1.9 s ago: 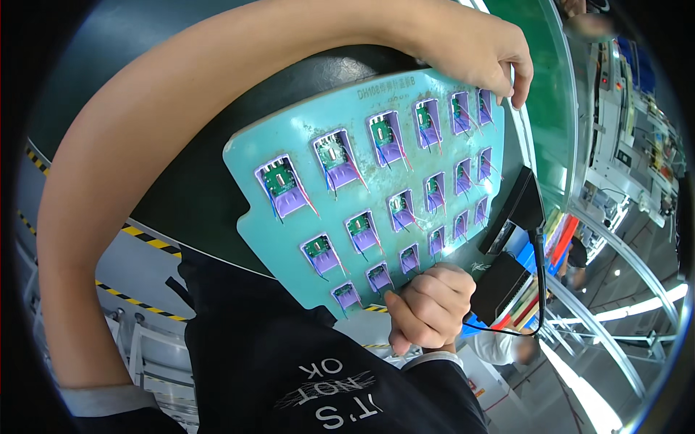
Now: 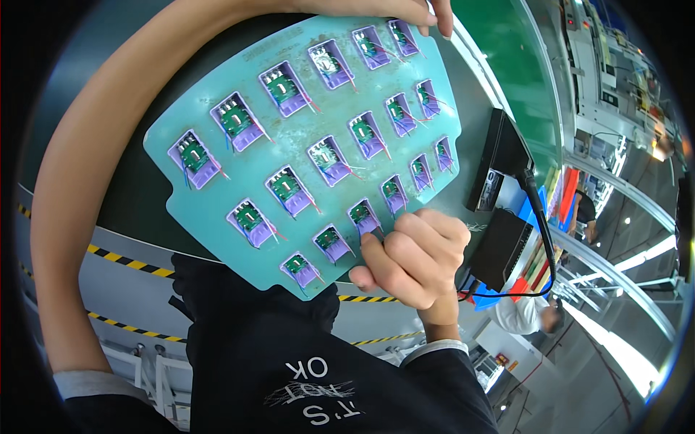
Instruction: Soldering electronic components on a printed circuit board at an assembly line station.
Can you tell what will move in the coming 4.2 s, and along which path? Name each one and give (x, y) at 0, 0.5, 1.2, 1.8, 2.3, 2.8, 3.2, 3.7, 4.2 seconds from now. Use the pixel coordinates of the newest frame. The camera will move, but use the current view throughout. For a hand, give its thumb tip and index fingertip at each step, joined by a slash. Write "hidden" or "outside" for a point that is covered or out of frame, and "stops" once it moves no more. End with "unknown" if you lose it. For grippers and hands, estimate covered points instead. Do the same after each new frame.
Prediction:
right hand: (343, 256)/(373, 243) (343, 263)/(372, 238) (325, 285)/(358, 255) (330, 266)/(363, 238) (362, 238)/(394, 232) (345, 213)/(382, 222) (346, 224)/(389, 234) (383, 222)/(415, 230) (343, 221)/(386, 224)

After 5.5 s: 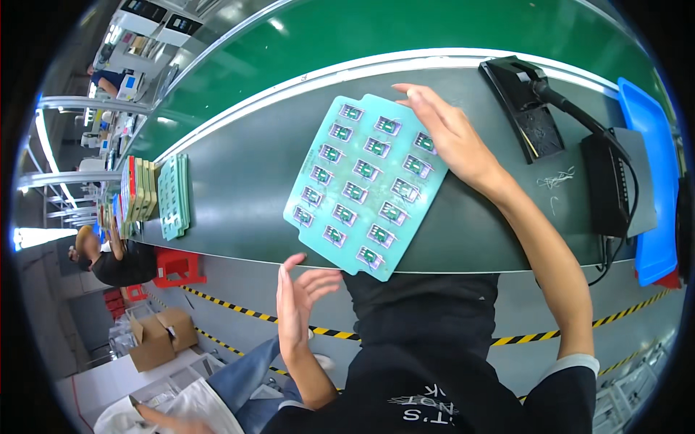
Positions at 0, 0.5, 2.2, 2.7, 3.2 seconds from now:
teal jig tray of circuit boards: (364, 182) (333, 225) (395, 4) outside outside
left hand: (281, 268)/(302, 253) (280, 268)/(291, 247) (344, 4)/(361, 2) outside (467, 3)/(484, 20)
right hand: (412, 98)/(401, 94) (372, 159)/(365, 170) (376, 207)/(401, 200) (375, 203)/(392, 193) (375, 204)/(394, 195)

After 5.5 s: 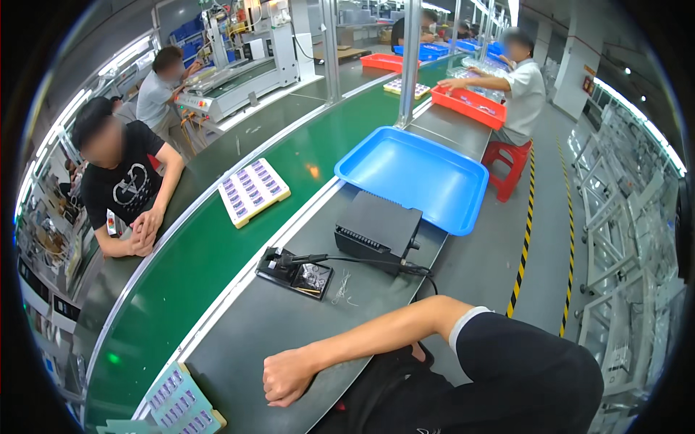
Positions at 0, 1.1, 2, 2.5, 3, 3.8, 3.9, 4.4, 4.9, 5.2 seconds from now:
teal jig tray of circuit boards: (185, 404) (185, 404) (185, 404) (185, 407) (191, 411) outside outside (212, 429) outside (220, 428)
empty teal plate with cutouts: (125, 427) outside outside hidden hidden hidden hidden hidden hidden hidden
right hand: (274, 404)/(285, 390) (280, 388)/(290, 378) (278, 391)/(289, 378) (275, 393)/(288, 381) (199, 356)/(191, 346) outside/(248, 398) outside/(270, 417) outside/(238, 403) outside outside/(243, 386)

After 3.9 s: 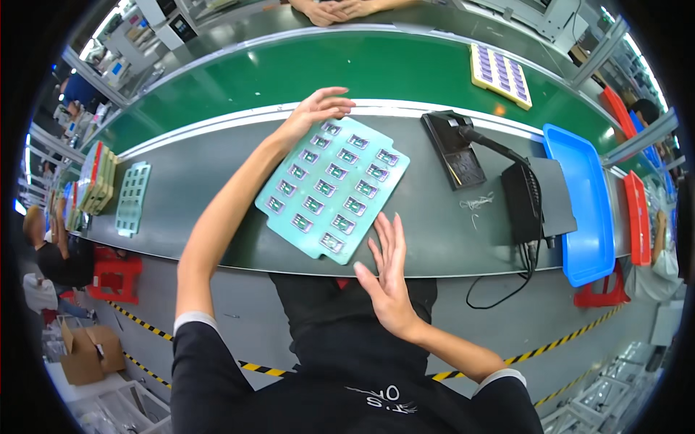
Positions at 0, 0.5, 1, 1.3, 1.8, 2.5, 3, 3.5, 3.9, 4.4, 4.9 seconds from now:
teal jig tray of circuit boards: (331, 187) (347, 184) (350, 186) (343, 188) stops
left hand: (336, 108)/(346, 92) (314, 120)/(320, 113) (327, 132)/(340, 127) (337, 133)/(349, 128) (361, 127)/(368, 130) stops
right hand: (362, 262)/(400, 212) (367, 261)/(403, 185) (325, 265)/(339, 186) (375, 240)/(421, 181) (380, 233)/(425, 183) (381, 233)/(419, 185) (380, 235)/(419, 186) (381, 235)/(418, 185) (382, 235)/(417, 187) (434, 231)/(446, 213) (459, 220)/(461, 220)

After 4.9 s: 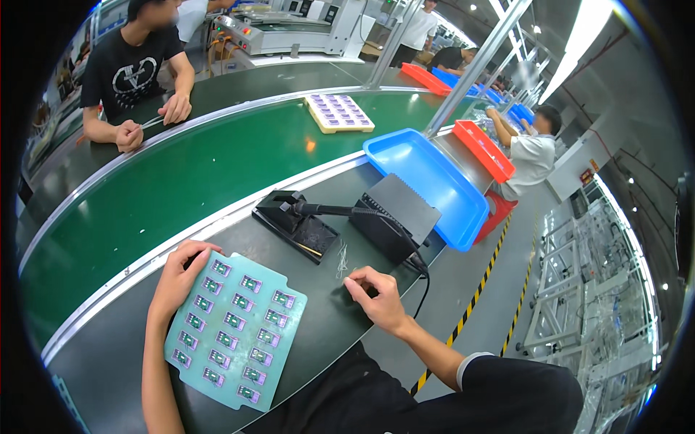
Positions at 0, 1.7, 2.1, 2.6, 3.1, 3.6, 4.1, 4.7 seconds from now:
teal jig tray of circuit boards: (235, 329) (235, 332) (235, 328) (237, 332) (237, 342) (247, 339) stops
right hand: (347, 283)/(349, 281) (321, 329)/(307, 288) (318, 330)/(304, 291) (321, 326)/(307, 287) (322, 324)/(309, 286) (326, 315)/(316, 279) (328, 307)/(318, 274) (329, 312)/(319, 275)

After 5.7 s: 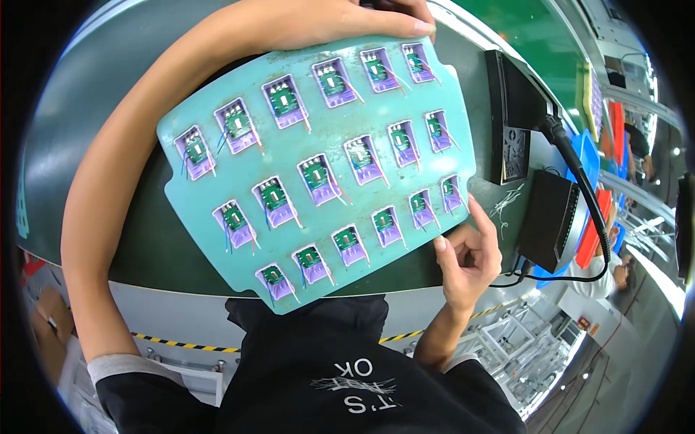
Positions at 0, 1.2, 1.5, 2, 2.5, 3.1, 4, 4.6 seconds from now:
soldering iron: (556, 132) (556, 132) (556, 133) (560, 136) (621, 252) (470, 286) (559, 217) (486, 221)
left hand: (429, 31)/(422, 33) (412, 42)/(435, 35) (423, 36)/(413, 36) (429, 34)/(415, 34) (431, 33)/(425, 33) (421, 7)/(409, 12) (419, 9)/(405, 11) (420, 7)/(413, 8)
right hand: (430, 235)/(467, 193) (556, 237)/(554, 199) (591, 199)/(594, 175) (600, 180)/(585, 166) (639, 303)/(626, 289) (595, 343)/(561, 309) (630, 281)/(601, 260) (574, 315)/(540, 273)

